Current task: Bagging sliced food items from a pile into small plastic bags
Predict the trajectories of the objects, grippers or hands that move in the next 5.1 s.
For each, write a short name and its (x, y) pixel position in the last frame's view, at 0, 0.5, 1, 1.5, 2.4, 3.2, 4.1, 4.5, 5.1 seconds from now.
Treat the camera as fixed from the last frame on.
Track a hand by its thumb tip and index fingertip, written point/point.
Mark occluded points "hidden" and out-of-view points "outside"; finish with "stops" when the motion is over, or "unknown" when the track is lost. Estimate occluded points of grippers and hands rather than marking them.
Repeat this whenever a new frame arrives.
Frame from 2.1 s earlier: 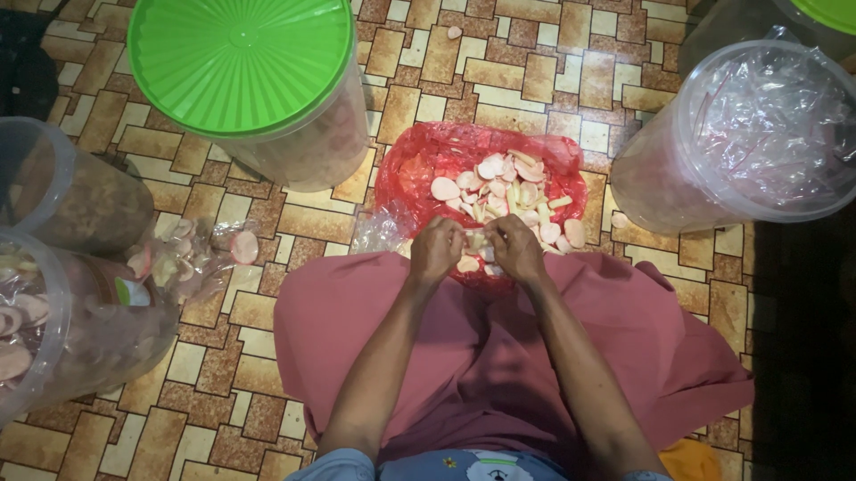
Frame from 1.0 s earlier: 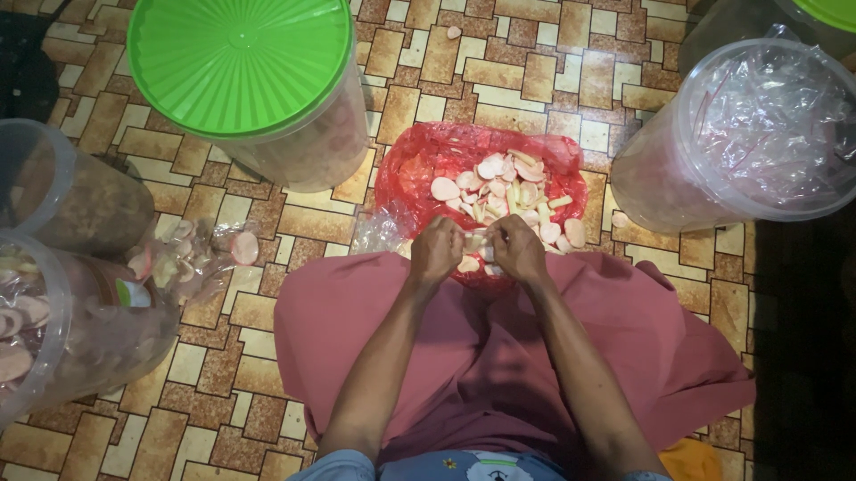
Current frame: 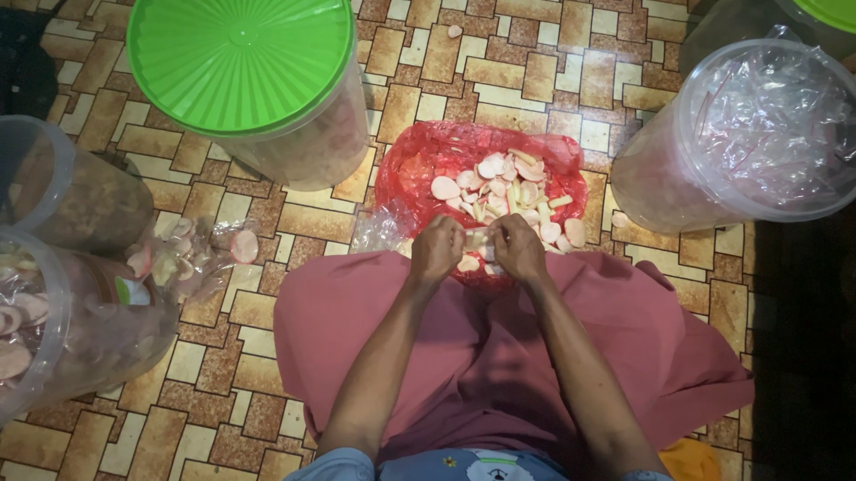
right hand: (497, 233)/(493, 231) (497, 232)/(494, 226) (497, 231)/(494, 227) (496, 233)/(493, 230) (487, 237)/(482, 229) stops

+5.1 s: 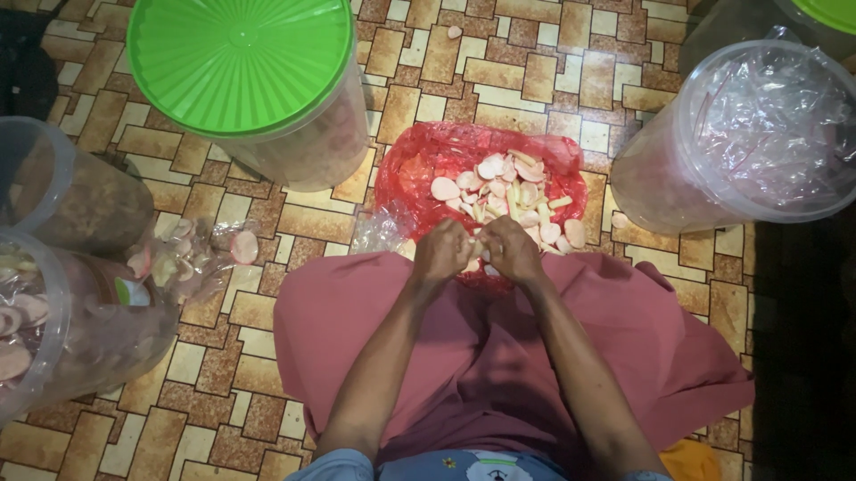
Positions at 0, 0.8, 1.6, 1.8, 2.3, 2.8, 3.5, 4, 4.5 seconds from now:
small clear bag filled with slices: (476, 247) (451, 197) (187, 220) (195, 226) (184, 222) stops
small clear plastic bag: hidden hidden hidden hidden hidden hidden (361, 220) (333, 203) (329, 192)
bunch of empty clear plastic bags: (380, 230) (380, 230) (380, 230) (380, 230) (380, 230) (380, 230) (367, 221) (340, 207) (340, 200)
left hand: (467, 244)/(463, 243) (421, 213)/(420, 206) (168, 249)/(150, 254) (188, 248)/(177, 249) (365, 191)/(374, 185) (381, 207)/(382, 204) (351, 222)/(350, 219) (321, 214)/(321, 190) (322, 198)/(325, 187)
right hand: (486, 240)/(483, 232) (486, 238)/(502, 209) (496, 235)/(504, 213) (495, 238)/(499, 218) (498, 232)/(501, 214) (504, 237)/(502, 221) (509, 239)/(510, 226) stops

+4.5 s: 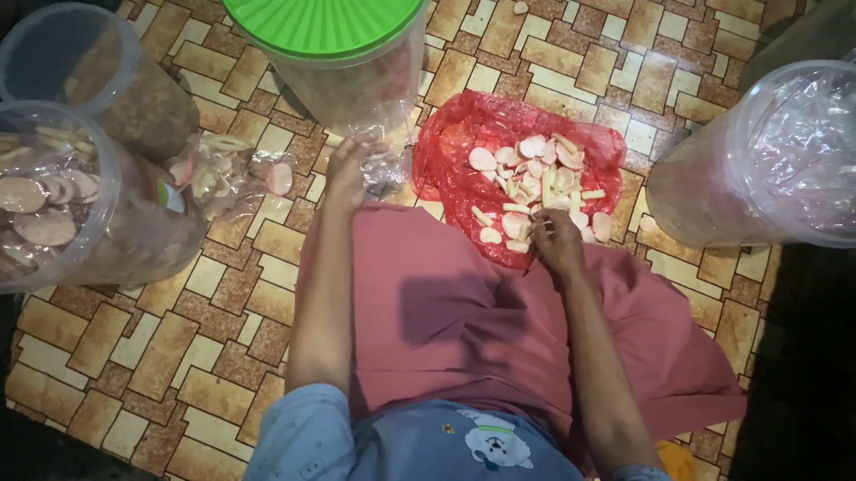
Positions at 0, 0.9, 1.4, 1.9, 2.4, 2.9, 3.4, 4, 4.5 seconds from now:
small clear plastic bag: (373, 144) (505, 211) (514, 205) (549, 210) (548, 214) (519, 220) (512, 224) stops
left hand: (366, 149)/(370, 139) (488, 206)/(493, 201) (497, 205)/(492, 186) (469, 189)/(466, 180) (409, 175)/(402, 179) (499, 215)/(500, 206) (508, 228)/(507, 221) (505, 230)/(506, 226) (501, 227)/(499, 226)
right hand: (536, 228)/(535, 217) (531, 211)/(529, 207) (544, 203)/(543, 201) (556, 205)/(554, 202) (551, 215)/(554, 209) (536, 216)/(538, 216) (508, 225)/(508, 225) (510, 236)/(509, 234) (515, 226)/(520, 225)

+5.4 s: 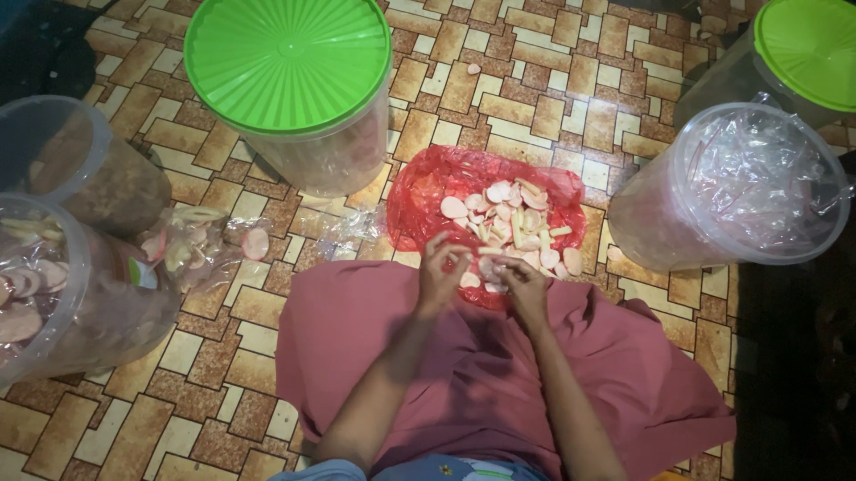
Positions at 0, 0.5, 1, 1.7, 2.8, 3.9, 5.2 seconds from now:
left hand: (469, 258)/(466, 251) (466, 255)/(464, 245) (477, 263)/(472, 248) (476, 276)/(476, 258) (465, 259)/(464, 254) (466, 259)/(463, 253) (478, 270)/(479, 265)
right hand: (492, 270)/(493, 261) (484, 271)/(490, 262) (483, 273)/(490, 261) (485, 276)/(484, 281) (528, 275)/(533, 255) (531, 257)/(537, 243) (501, 281)/(503, 267)

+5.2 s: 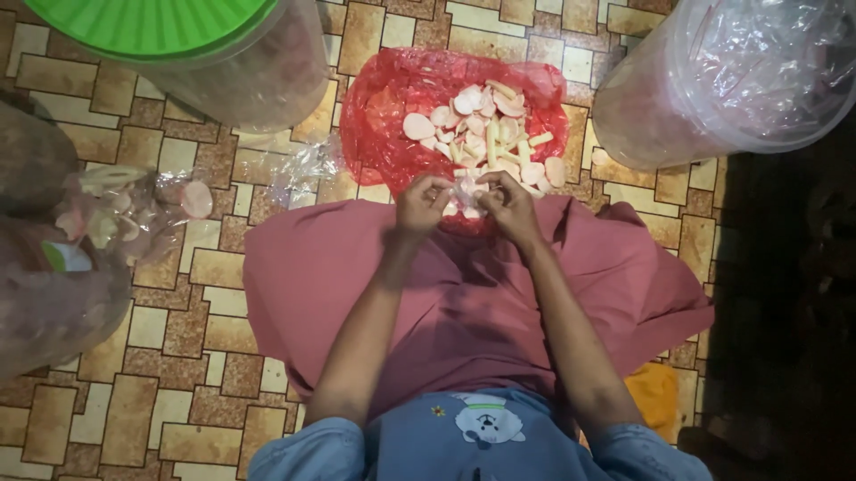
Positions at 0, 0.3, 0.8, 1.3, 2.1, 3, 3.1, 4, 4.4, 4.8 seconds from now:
right hand: (478, 199)/(479, 183) (482, 191)/(484, 177) (477, 192)/(480, 177) (473, 195)/(474, 180) (477, 198)/(475, 180) (477, 193)/(479, 180) (476, 194)/(477, 182) (472, 204)/(465, 197) stops

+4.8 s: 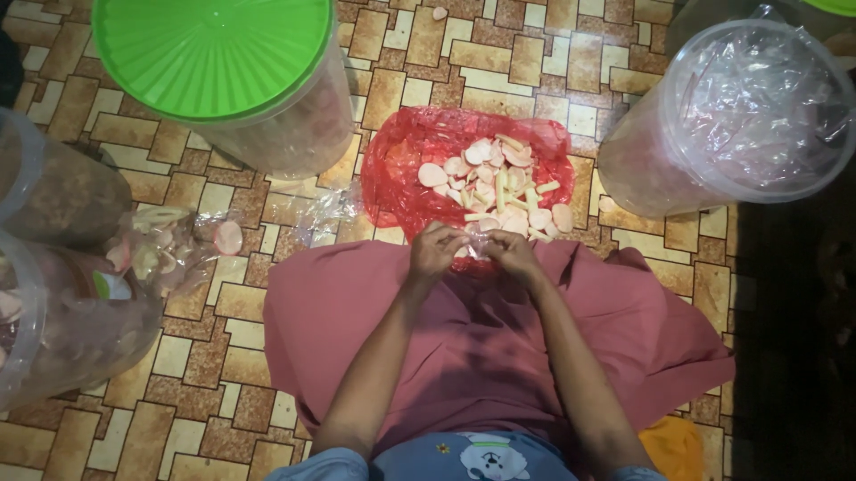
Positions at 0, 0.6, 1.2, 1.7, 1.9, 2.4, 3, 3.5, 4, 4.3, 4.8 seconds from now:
small clear plastic bag: (475, 242) (476, 243) (466, 233) (458, 227) (459, 228) (463, 232) (469, 239) (470, 240) (471, 240) (467, 240) (474, 237)
round pink slice: hidden hidden hidden (488, 227) (483, 232) (478, 236) (476, 236) (471, 237) (470, 240) (464, 240) (472, 238)
left hand: (469, 239)/(467, 233) (472, 246)/(470, 232) (454, 232)/(453, 225) (453, 233)/(450, 225) (454, 235)/(451, 227) (454, 237)/(451, 228) (459, 240)/(458, 232) (462, 240)/(461, 231) (467, 248)/(465, 231) stops
right hand: (478, 249)/(473, 240) (478, 246)/(474, 248) (492, 230)/(487, 227) (495, 233)/(499, 219) (497, 231)/(497, 226) (487, 238)/(491, 230) (482, 237)/(481, 229) (480, 238)/(476, 232) (479, 239)/(482, 226) (477, 233)/(476, 231) (487, 234)/(487, 231)

